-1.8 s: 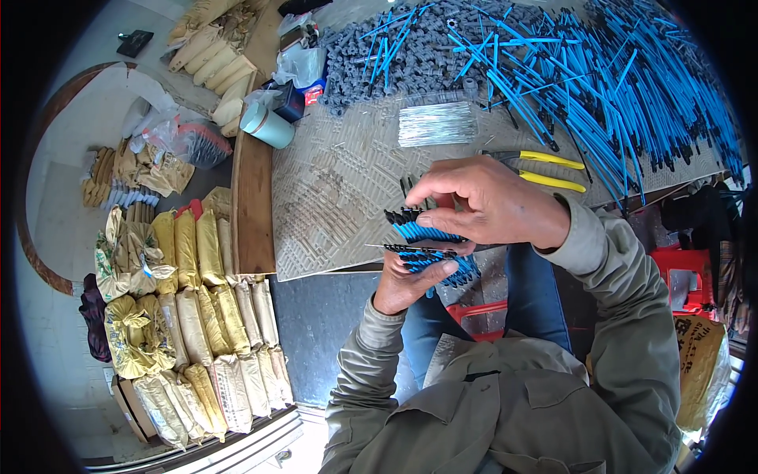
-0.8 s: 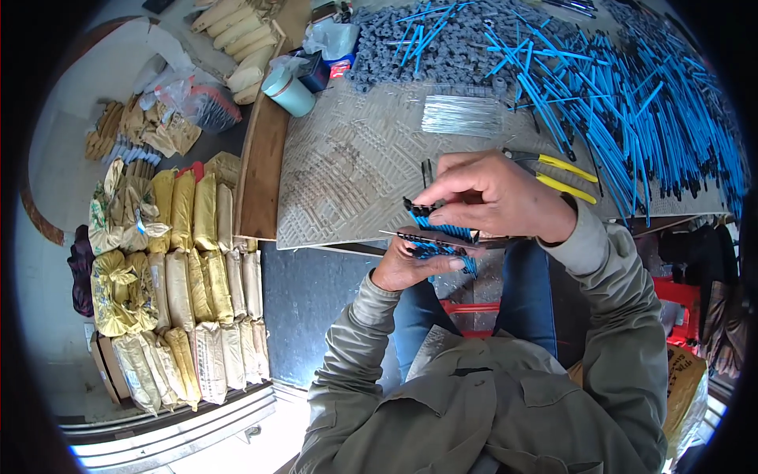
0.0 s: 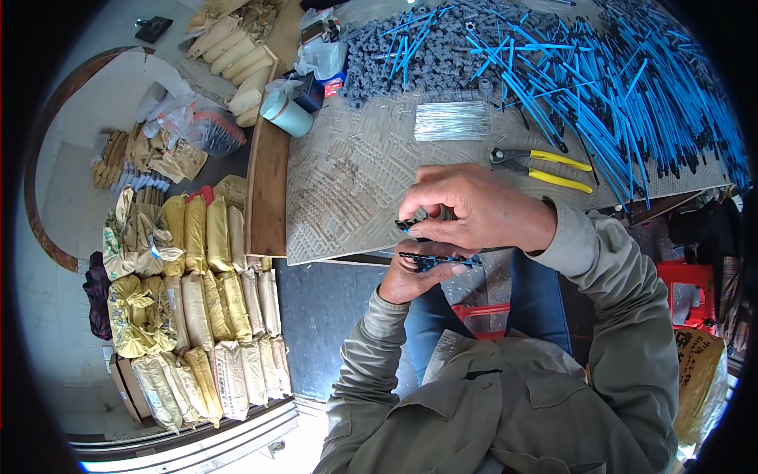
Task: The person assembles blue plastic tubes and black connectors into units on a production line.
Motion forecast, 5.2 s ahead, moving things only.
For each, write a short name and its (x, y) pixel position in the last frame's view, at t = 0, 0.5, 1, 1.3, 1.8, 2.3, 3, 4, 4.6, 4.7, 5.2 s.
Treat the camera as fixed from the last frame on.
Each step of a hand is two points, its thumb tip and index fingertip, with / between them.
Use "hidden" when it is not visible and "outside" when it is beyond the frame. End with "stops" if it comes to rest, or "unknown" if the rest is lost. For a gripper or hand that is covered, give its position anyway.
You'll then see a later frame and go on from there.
bundle of blue and black ribs: (436, 246) (442, 235) (443, 232) (455, 252) (446, 258) (456, 261) (454, 258) (465, 257) (454, 261) (457, 261) (465, 261)
thin silver wire: (417, 219) (452, 214) (430, 216) (469, 258) (447, 252) (441, 253) hidden (481, 277) (458, 286) (461, 286) (472, 288)
left hand: (460, 271)/(464, 255) (467, 265)/(472, 244) (468, 266)/(474, 244) (470, 286)/(480, 265) (442, 295)/(452, 256) (431, 314)/(437, 268) (444, 267)/(464, 219) (437, 276)/(469, 215) (440, 247)/(467, 219) unknown
right hand: (420, 231)/(409, 216) (476, 228)/(484, 215) (469, 227)/(448, 190) (455, 246)/(427, 214) (449, 241)/(424, 209) (447, 234)/(427, 208) (450, 211)/(431, 182) (473, 169)/(468, 165) (493, 175)/(482, 172) (488, 173)/(477, 171) (472, 170)/(468, 169)

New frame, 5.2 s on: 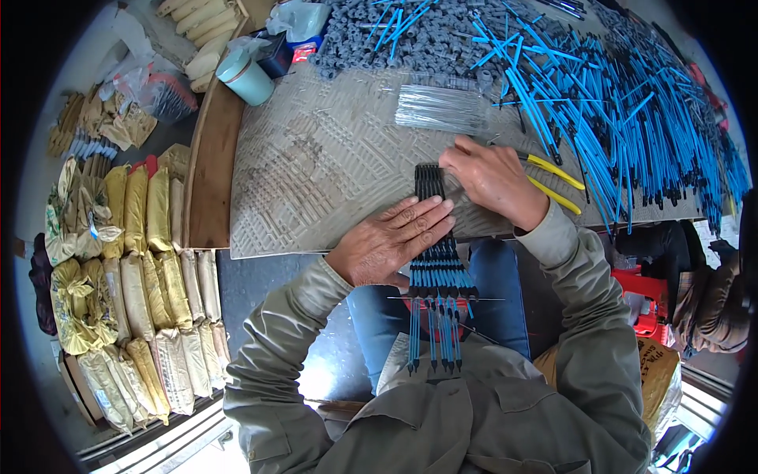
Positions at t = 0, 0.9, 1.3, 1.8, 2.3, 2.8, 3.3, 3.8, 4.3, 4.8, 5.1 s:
bundle of blue and black ribs: (438, 267) (434, 261) (437, 275) (431, 283) (442, 280) (445, 244) (535, 284) (513, 303) (528, 299) (531, 306) (534, 307)
gray notched plastic hub: hidden hidden hidden hidden hidden hidden hidden hidden hidden (492, 49) (501, 256)
thin silver wire: (444, 297) (430, 254) hidden hidden hidden hidden hidden hidden hidden hidden hidden
left hand: (399, 278)/(451, 218) (432, 298)/(450, 220) (433, 281)/(456, 217) (436, 274)/(452, 210) (445, 249)/(433, 203) (453, 257)/(450, 210) (519, 305)/(529, 261) (490, 312)/(493, 293) (466, 74)/(465, 65) (499, 53)/(485, 50) (494, 239)/(496, 237)
right hand: (458, 168)/(453, 165) (465, 352)/(470, 327) (441, 312)/(438, 288) (438, 298)/(444, 287) (428, 266)/(441, 257) (428, 279)/(418, 230) (517, 317)/(505, 291) (512, 298)/(501, 287) (516, 299)/(508, 284) (519, 304)/(513, 291) (523, 313)/(517, 293)

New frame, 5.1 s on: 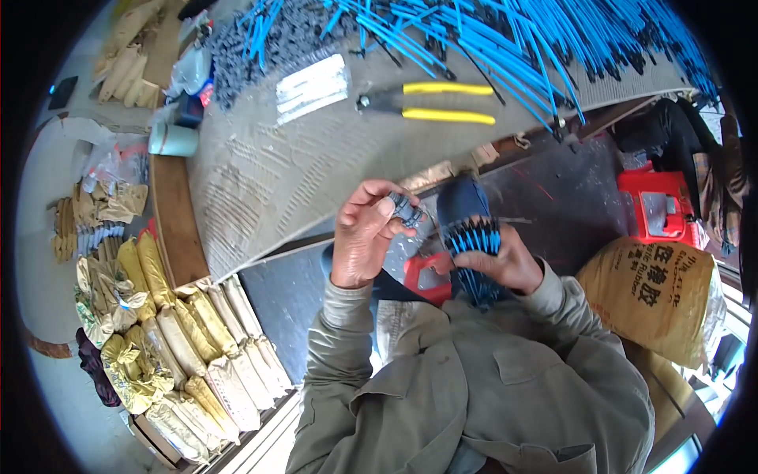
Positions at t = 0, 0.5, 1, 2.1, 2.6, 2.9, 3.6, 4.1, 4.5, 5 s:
bundle of blue and black ribs: (475, 251) (467, 274) (469, 275) (469, 277) (463, 278) (459, 277) (463, 285) (459, 320) (459, 326) (452, 323)
gray notched plastic hub: (404, 210) (419, 247) (421, 252) (428, 246) (416, 248) (413, 249) (416, 270) (415, 314) (415, 319) (406, 329)
thin silver wire: hidden (481, 241) (486, 242) (486, 244) (478, 244) (465, 238) hidden hidden (451, 288) (438, 291)
left hand: (383, 196)/(395, 191) (394, 246)/(411, 227) (400, 260)/(407, 228) (443, 278)/(416, 234) (425, 270)/(410, 237) (418, 270)/(408, 238) (416, 291)/(416, 253) (414, 337)/(422, 292) (415, 341)/(419, 297) (404, 344)/(420, 306)
right hand: (459, 262)/(451, 240) (451, 286)/(438, 257) (451, 285)/(440, 255) (452, 284)/(446, 269) (445, 292)/(435, 258) (445, 283)/(437, 257) (446, 296)/(444, 267) (446, 327)/(440, 300) (448, 328)/(444, 307) (442, 338)/(438, 311)

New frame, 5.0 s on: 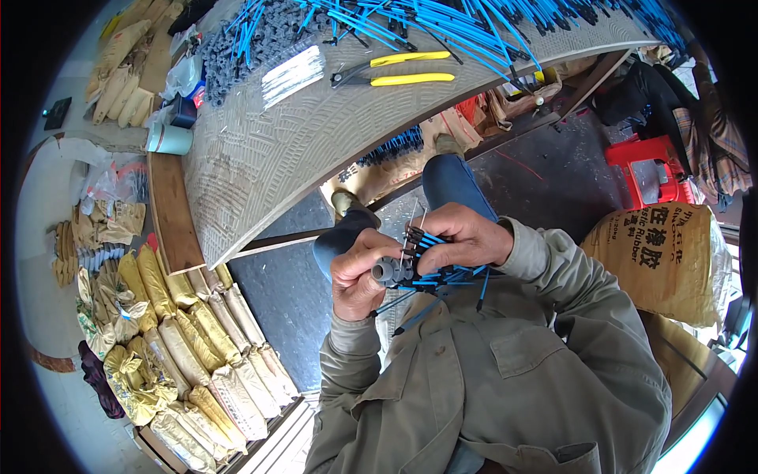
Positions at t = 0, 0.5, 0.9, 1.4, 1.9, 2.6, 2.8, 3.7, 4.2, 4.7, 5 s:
bundle of blue and black ribs: (434, 263) (429, 272) (442, 267) (438, 241) (422, 230) (414, 233) (416, 233) (422, 243) (417, 231) (416, 253) (425, 260)
gray notched plastic hub: (385, 271) (396, 275) (425, 282) (413, 231) (373, 227) (373, 227) (376, 230) (356, 240) (366, 259) (366, 267) (371, 269)
thin silver wire: (415, 230) (427, 236) hidden hidden hidden hidden hidden (370, 212) hidden hidden hidden
left hand: (384, 285)/(399, 248) (386, 290)/(404, 258) (397, 302)/(415, 266) (429, 259)/(417, 211) (388, 239)/(378, 211) (389, 241)/(373, 211) (393, 242)/(378, 211) (376, 250)/(369, 221) (399, 261)/(383, 228) (383, 273)/(376, 234) (384, 275)/(383, 237)
right hand: (425, 280)/(420, 257) (428, 283)/(424, 264) (447, 290)/(450, 268) (420, 257)/(445, 237) (410, 246)/(421, 223) (412, 248)/(399, 220) (411, 247)/(398, 218) (416, 243)/(392, 220) (427, 259)/(408, 243) (430, 255)/(420, 246) (434, 251)/(425, 247)

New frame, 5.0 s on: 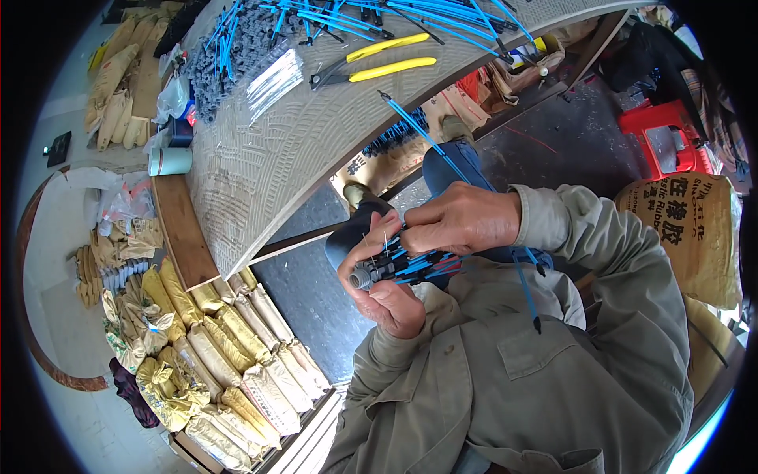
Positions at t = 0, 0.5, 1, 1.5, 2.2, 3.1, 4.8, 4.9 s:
bundle of blue and black ribs: (420, 261) (427, 256) (420, 251) (291, 350) (325, 311) (318, 322) (349, 332) (349, 332)
yellow-handled cutting pliers: (365, 65) (365, 65) (365, 65) (361, 58) (335, 289) (318, 277) (385, 326) (385, 327)
gray notched plastic hub: (361, 277) (388, 281) (358, 271) (247, 380) (320, 323) (317, 332) (336, 349) (337, 348)
left hand: (374, 284)/(373, 242) (426, 255)/(395, 248) (387, 247)/(358, 248) (260, 355)/(247, 360) (332, 307)/(307, 307) (329, 315)/(306, 316) (374, 380)/(350, 324) (374, 377)/(349, 323)
right hand: (433, 249)/(421, 247) (450, 259)/(450, 244) (450, 187)/(452, 184) (371, 63)/(377, 44) (354, 266)/(314, 256) (305, 250)/(280, 263) (417, 312)/(362, 284) (417, 316)/(364, 286)

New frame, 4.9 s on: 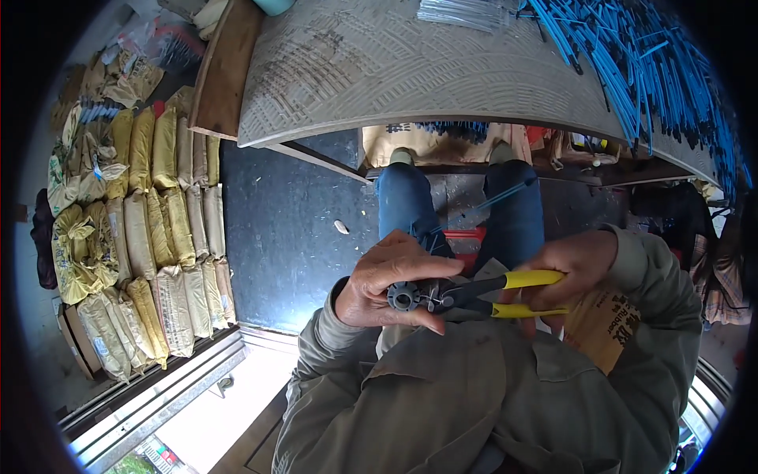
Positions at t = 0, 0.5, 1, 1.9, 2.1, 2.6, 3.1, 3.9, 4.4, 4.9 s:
bundle of blue and black ribs: (432, 284) (423, 269) (413, 274) (424, 272) (420, 262) (409, 272) (394, 279) (434, 294) (435, 286) (401, 274)
yellow-handled cutting pliers: (491, 295) (485, 254) (474, 260) (477, 206) (460, 207) (469, 239) (451, 252) (488, 310) (487, 305) (473, 276)
gray notched plastic hub: (403, 297) (404, 284) (397, 288) (400, 275) (418, 281) (393, 289) (367, 292) (388, 308) (388, 295) (376, 282)
left hand: (436, 346)/(441, 275) (456, 312)/(435, 251) (449, 314)/(429, 250) (420, 350)/(409, 219) (471, 330)/(375, 222) (437, 270)/(425, 252) (410, 273)/(399, 259) (435, 334)/(423, 284) (436, 326)/(423, 272) (430, 322)/(420, 256)
right hand: (528, 297)/(507, 245) (515, 248)/(512, 231) (510, 254)/(503, 238) (462, 260)/(455, 256) (437, 254)/(431, 241) (471, 243)/(459, 224) (453, 208)/(430, 209) (498, 315)/(475, 306) (512, 318)/(474, 286) (527, 304)/(494, 277)

